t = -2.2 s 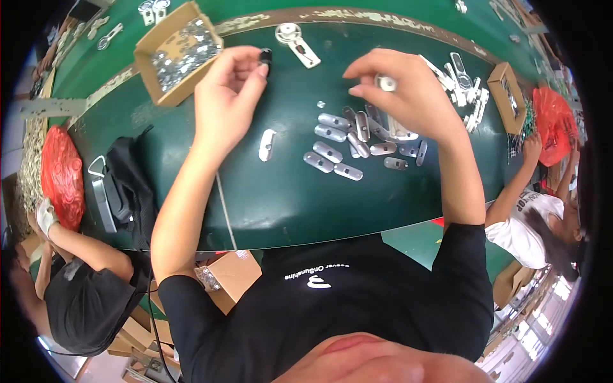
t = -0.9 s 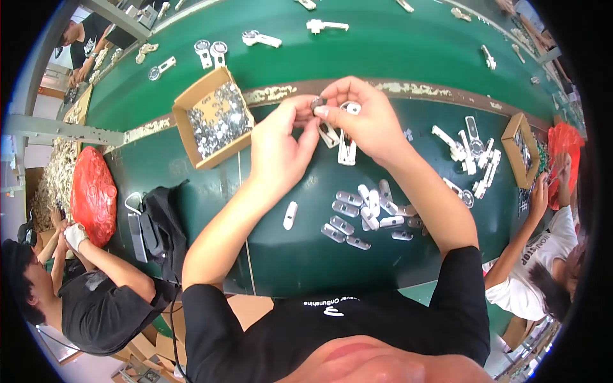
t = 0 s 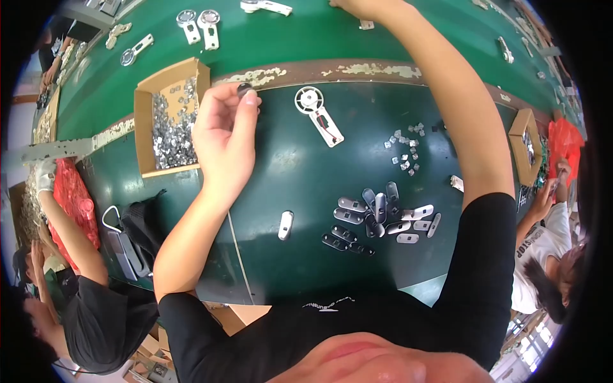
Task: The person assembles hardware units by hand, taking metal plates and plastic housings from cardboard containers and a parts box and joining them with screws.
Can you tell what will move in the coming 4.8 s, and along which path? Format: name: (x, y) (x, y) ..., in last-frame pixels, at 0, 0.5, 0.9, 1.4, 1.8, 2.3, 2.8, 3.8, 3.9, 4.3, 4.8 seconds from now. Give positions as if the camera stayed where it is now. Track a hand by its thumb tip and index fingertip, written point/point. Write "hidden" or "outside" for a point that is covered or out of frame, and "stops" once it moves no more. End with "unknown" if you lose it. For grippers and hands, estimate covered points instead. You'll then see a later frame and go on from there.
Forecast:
white plastic housing with round head: (358, 108) (363, 89) (344, 89) (335, 94) (329, 93) (355, 75) (340, 89) (338, 91) (337, 92) (329, 95) (337, 90)
white plastic housing with round head: (366, 21) (311, 55) (301, 56) (301, 57) (297, 58) (322, 39) (300, 55) (294, 60) stops
oval metal plate: (245, 91) (298, 68) hidden hidden hidden (301, 70) hidden hidden hidden hidden hidden
left hand: (254, 96)/(250, 88) (298, 67)/(304, 57) (286, 59)/(312, 56) (308, 73)/(313, 62) (290, 60)/(312, 60) (299, 68)/(307, 61) (279, 55)/(310, 59) (309, 72)/(304, 64) (307, 71)/(302, 62) (313, 76)/(304, 58) (315, 82)/(300, 75)
right hand: outside (320, 31)/(307, 14) (312, 39)/(303, 18) (310, 39)/(303, 19) (320, 44)/(305, 23) (338, 16)/(329, 4) (314, 35)/(307, 17) (305, 53)/(291, 26) (302, 54)/(288, 27) (310, 58)/(298, 19) (306, 66)/(290, 32)

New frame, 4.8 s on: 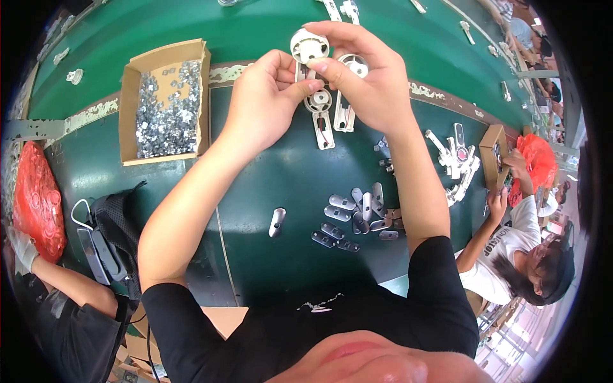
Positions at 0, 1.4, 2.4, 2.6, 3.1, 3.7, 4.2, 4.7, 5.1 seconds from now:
white plastic housing with round head: (348, 94) hidden (336, 187) stops
oval metal plate: hidden hidden hidden hidden hidden (392, 181) (365, 141) (327, 94) (349, 84)
small square metal piece: hidden hidden hidden hidden hidden hidden hidden (389, 122) (351, 82)
left hand: (318, 83)/(303, 75) (311, 74)/(308, 70) (324, 74)/(316, 73) (327, 77)/(313, 77) (327, 75)/(314, 75) (383, 190)/(383, 174) (330, 89)/(326, 80) (338, 95)/(332, 83) (345, 95)/(341, 84)
right hand: (320, 66)/(313, 32) outside (372, 130)/(389, 98) (367, 211)/(365, 202) (353, 216)/(353, 205) (405, 185)/(400, 178) (385, 150)/(384, 142) (389, 129)/(392, 122) (360, 93)/(361, 87)

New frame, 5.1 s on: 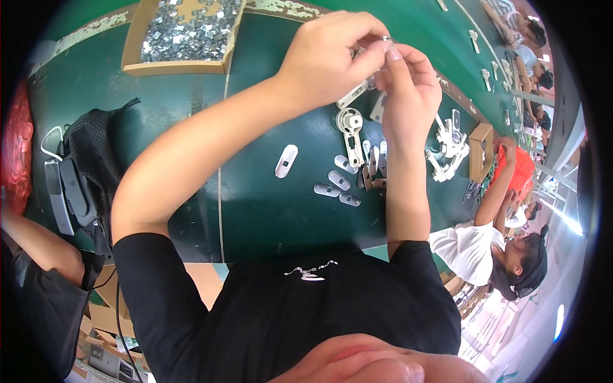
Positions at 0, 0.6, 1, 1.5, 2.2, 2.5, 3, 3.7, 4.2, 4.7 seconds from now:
oval metal plate: (385, 41) (375, 12) outside outside outside (330, 2) (335, 18) hidden hidden hidden
left hand: (383, 47)/(380, 38) (414, 58)/(406, 49) (440, 56)/(429, 47) outside (332, 11)/(330, 7) (332, 9)/(333, 2) outside/(346, 16) outside/(348, 18) (345, 25)/(346, 19) (348, 32)/(344, 16)
right hand: (391, 52)/(391, 48) (419, 59)/(417, 37) (441, 55)/(420, 27) (421, 56)/(420, 30) outside outside (393, 7)/outside (361, 5)/outside (358, 11)/outside (373, 26)/outside

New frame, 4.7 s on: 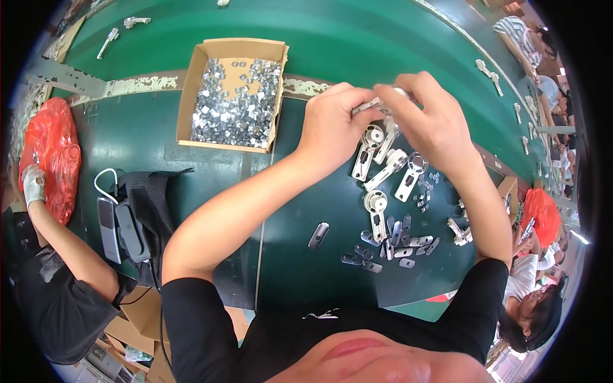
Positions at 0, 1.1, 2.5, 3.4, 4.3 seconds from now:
oval metal plate: (318, 236) (318, 236) (324, 223) hidden (401, 132)
small square metal piece: hidden hidden (429, 210) (414, 194) (401, 133)
left hand: (380, 115)/(376, 97) (363, 96)/(355, 89) (311, 234)/(325, 220) (389, 155)/(387, 141) (396, 143)/(396, 136)
right hand: (400, 112)/(386, 89) (435, 180)/(436, 173) (432, 215)/(433, 207) (420, 197)/(420, 187) (412, 142)/(413, 134)

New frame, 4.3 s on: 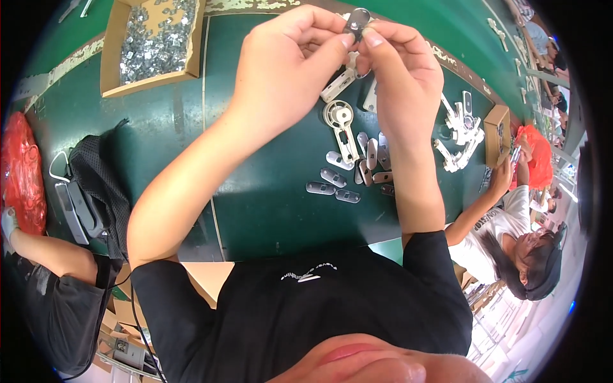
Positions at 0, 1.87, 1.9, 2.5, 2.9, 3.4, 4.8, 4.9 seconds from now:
white plastic housing with round head: hidden (323, 67) (328, 60) outside outside outside outside outside
oval metal plate: (355, 26) outside outside (323, 7) hidden hidden hidden hidden
left hand: (349, 38)/(349, 32) outside outside outside outside/(339, 1) outside/(340, 1) (340, 22)/outside (338, 17)/outside
right hand: (371, 36)/(371, 28) (330, 66)/(338, 32) (337, 57)/(346, 23) outside outside outside outside outside

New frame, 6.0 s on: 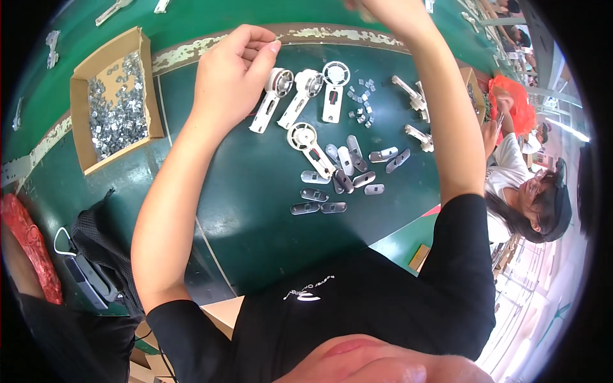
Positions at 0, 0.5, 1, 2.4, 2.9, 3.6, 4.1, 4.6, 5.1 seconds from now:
white plastic housing with round head: hidden (386, 98) hidden (390, 169) (388, 157) (382, 75) (328, 10) (331, 5) (297, 30)
oval metal plate: hidden hidden hidden (350, 169) (348, 157) (310, 68) (282, 17) (291, 38) hidden
left hand: (284, 44)/(278, 40) (278, 45)/(272, 38) (349, 121)/(355, 109) (342, 167)/(346, 160) (351, 165)/(352, 150) (264, 37)/(264, 26) (281, 27)/(289, 20) (272, 30)/(294, 25) (265, 22)/(303, 31)
right hand: outside (364, 95)/(369, 90) (374, 89)/(377, 88) (369, 171)/(372, 164) (369, 160)/(366, 142) (387, 49)/(369, 30) outside outside (296, 6)/outside

